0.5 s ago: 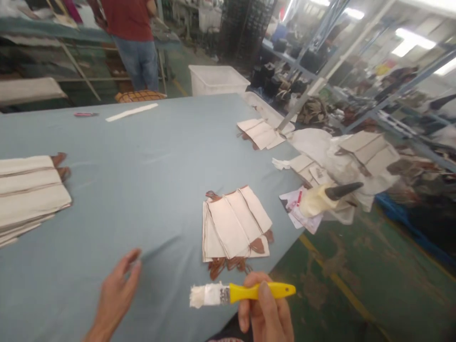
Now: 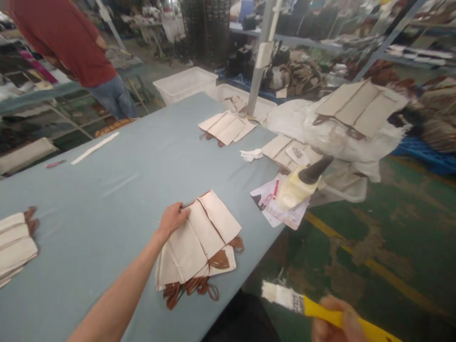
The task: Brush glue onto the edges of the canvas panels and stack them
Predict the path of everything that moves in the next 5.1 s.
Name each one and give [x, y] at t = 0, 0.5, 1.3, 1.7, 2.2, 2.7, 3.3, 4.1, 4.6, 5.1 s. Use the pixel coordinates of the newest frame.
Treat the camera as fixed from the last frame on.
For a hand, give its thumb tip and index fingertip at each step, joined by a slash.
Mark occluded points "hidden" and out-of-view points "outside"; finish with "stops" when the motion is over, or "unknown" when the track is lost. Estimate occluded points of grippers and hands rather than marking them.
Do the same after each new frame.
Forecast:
cream canvas panel with brown trim: [202, 233] [202, 236] [149, 322] [160, 303] [129, 335] outside outside outside outside outside
left hand: [190, 209]/[187, 203] [198, 205]/[195, 207] [129, 306]/[140, 309] [149, 269]/[145, 267] [137, 280]/[144, 284] outside outside outside outside outside

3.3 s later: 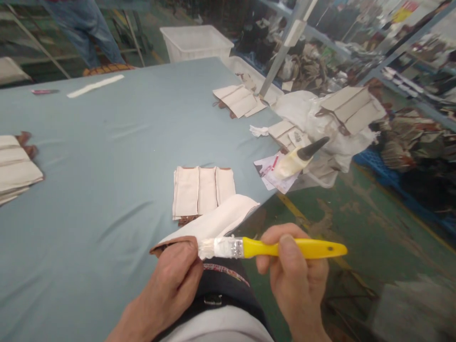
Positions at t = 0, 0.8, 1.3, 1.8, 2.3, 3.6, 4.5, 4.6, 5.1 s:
yellow-handled glue brush: [269, 249] [258, 254] [282, 244] [289, 270] [264, 248] [236, 214] [247, 218] [248, 228] [246, 245]
cream canvas panel with brown trim: [210, 226] [199, 224] [201, 234] [195, 247] [216, 250] hidden hidden hidden hidden
left hand: [194, 253]/[197, 276] [190, 252]/[195, 273] [193, 254]/[202, 275] [189, 259]/[198, 280] [193, 256]/[196, 280] [192, 237]/[179, 246] [191, 253]/[182, 252] [191, 254]/[181, 251] [193, 251]/[187, 252]
right hand: [284, 233]/[262, 249] [270, 228]/[254, 250] [281, 224]/[266, 242] [287, 248]/[267, 262] [275, 231]/[258, 250] [252, 200]/[233, 210] [247, 219]/[232, 215] [245, 226]/[229, 223] [244, 259]/[228, 249]

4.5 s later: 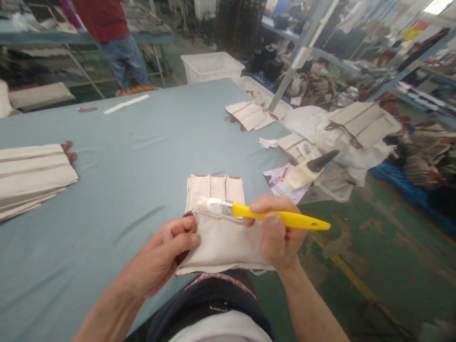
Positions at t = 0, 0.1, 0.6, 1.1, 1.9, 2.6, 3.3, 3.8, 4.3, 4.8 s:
yellow-handled glue brush: [260, 215] [261, 223] [260, 236] [265, 233] [255, 224] [261, 228] [255, 237] [289, 260] [266, 269] [259, 257]
cream canvas panel with brown trim: [222, 243] [223, 244] [222, 246] [224, 248] [220, 241] [199, 221] [209, 217] [218, 224] [219, 228] [218, 231]
left hand: [212, 243]/[201, 245] [211, 244]/[201, 244] [213, 242]/[205, 246] [213, 247]/[210, 244] [210, 238]/[205, 237] [182, 211]/[189, 212] [203, 240]/[195, 256] [209, 243]/[210, 260] [206, 250]/[210, 265] [203, 252]/[207, 266]
right hand: [261, 215]/[248, 212] [259, 221]/[245, 218] [259, 246]/[245, 239] [267, 239]/[253, 235] [250, 229]/[235, 223] [266, 224]/[255, 226] [261, 226]/[248, 236] [287, 250]/[270, 258] [272, 252]/[257, 262] [266, 239]/[252, 256]

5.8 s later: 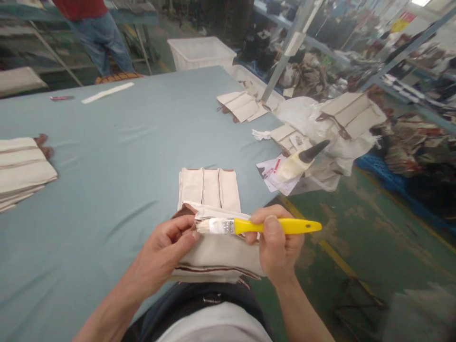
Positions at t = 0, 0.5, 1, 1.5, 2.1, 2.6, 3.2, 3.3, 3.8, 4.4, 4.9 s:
yellow-handled glue brush: [258, 226] [255, 236] [259, 200] [263, 187] [281, 185] [271, 247] [258, 243] [257, 235] [239, 230] [241, 224] [266, 234]
cream canvas panel with brown trim: [216, 247] [217, 246] [214, 240] [222, 221] [222, 224] [205, 247] [202, 240] [203, 243] [204, 234] [205, 236] [215, 250]
left hand: [205, 234]/[208, 237] [215, 237]/[214, 237] [212, 233]/[214, 227] [199, 230]/[203, 216] [201, 238]/[212, 243] [197, 251]/[199, 267] [192, 251]/[199, 263] [192, 250]/[199, 262] [197, 246]/[209, 254] [203, 241]/[215, 246] [203, 229]/[203, 238]
right hand: [264, 215]/[250, 224] [256, 235]/[242, 238] [248, 205]/[238, 199] [261, 180]/[251, 180] [285, 176]/[268, 181] [249, 239]/[238, 249] [256, 232]/[237, 246] [258, 223]/[241, 241] [255, 206]/[242, 226] [255, 202]/[240, 218] [266, 230]/[251, 233]

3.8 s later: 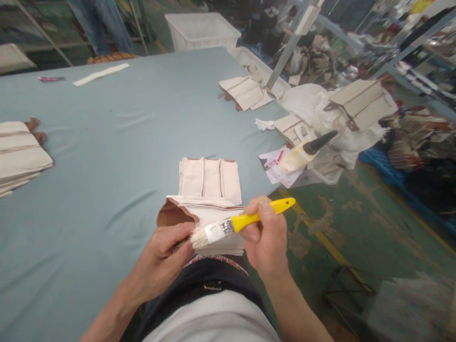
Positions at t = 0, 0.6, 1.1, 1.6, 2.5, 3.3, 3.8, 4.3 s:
yellow-handled glue brush: [244, 221] [246, 216] [276, 226] [281, 251] [257, 212] [270, 188] [267, 224] [258, 262]
cream canvas panel with brown trim: [207, 224] [208, 226] [218, 240] [220, 250] [219, 241] [230, 225] [219, 239] [214, 229]
left hand: [200, 237]/[212, 244] [205, 231]/[218, 237] [206, 220]/[205, 228] [206, 220]/[197, 232] [208, 217]/[201, 226] [202, 237]/[211, 228] [197, 241]/[205, 256] [202, 237]/[208, 251]
right hand: [263, 197]/[247, 217] [262, 192]/[245, 209] [276, 223]/[259, 225] [265, 254]/[251, 243] [257, 220]/[242, 216] [266, 183]/[255, 182] [277, 213]/[259, 226] [251, 256]/[235, 258]

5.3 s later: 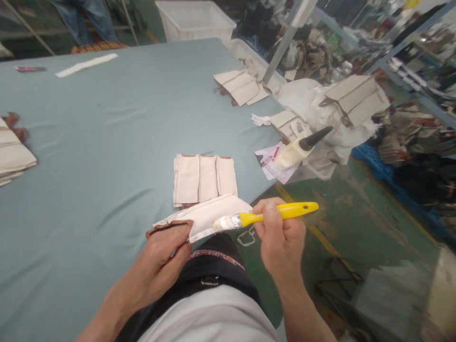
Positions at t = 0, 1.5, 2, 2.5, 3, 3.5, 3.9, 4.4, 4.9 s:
yellow-handled glue brush: [265, 216] [272, 223] [288, 241] [261, 244] [274, 258] [276, 196] [264, 204] [273, 212] [257, 206]
cream canvas panel with brown trim: [205, 218] [223, 240] [221, 236] [215, 231] [228, 217] [237, 211] [244, 216] [249, 218] [241, 220]
left hand: [188, 239]/[187, 259] [210, 227]/[218, 232] [208, 226]/[212, 234] [206, 222]/[209, 231] [204, 220]/[204, 232] [222, 220]/[231, 228] [241, 223]/[247, 231] [250, 226]/[246, 236] [236, 228]/[237, 223]
right hand: [266, 201]/[250, 218] [264, 233]/[249, 227] [272, 244]/[252, 235] [252, 249]/[238, 244] [258, 272]/[239, 255] [262, 203]/[257, 200] [252, 218]/[252, 212] [261, 223]/[260, 218] [248, 217]/[244, 212]

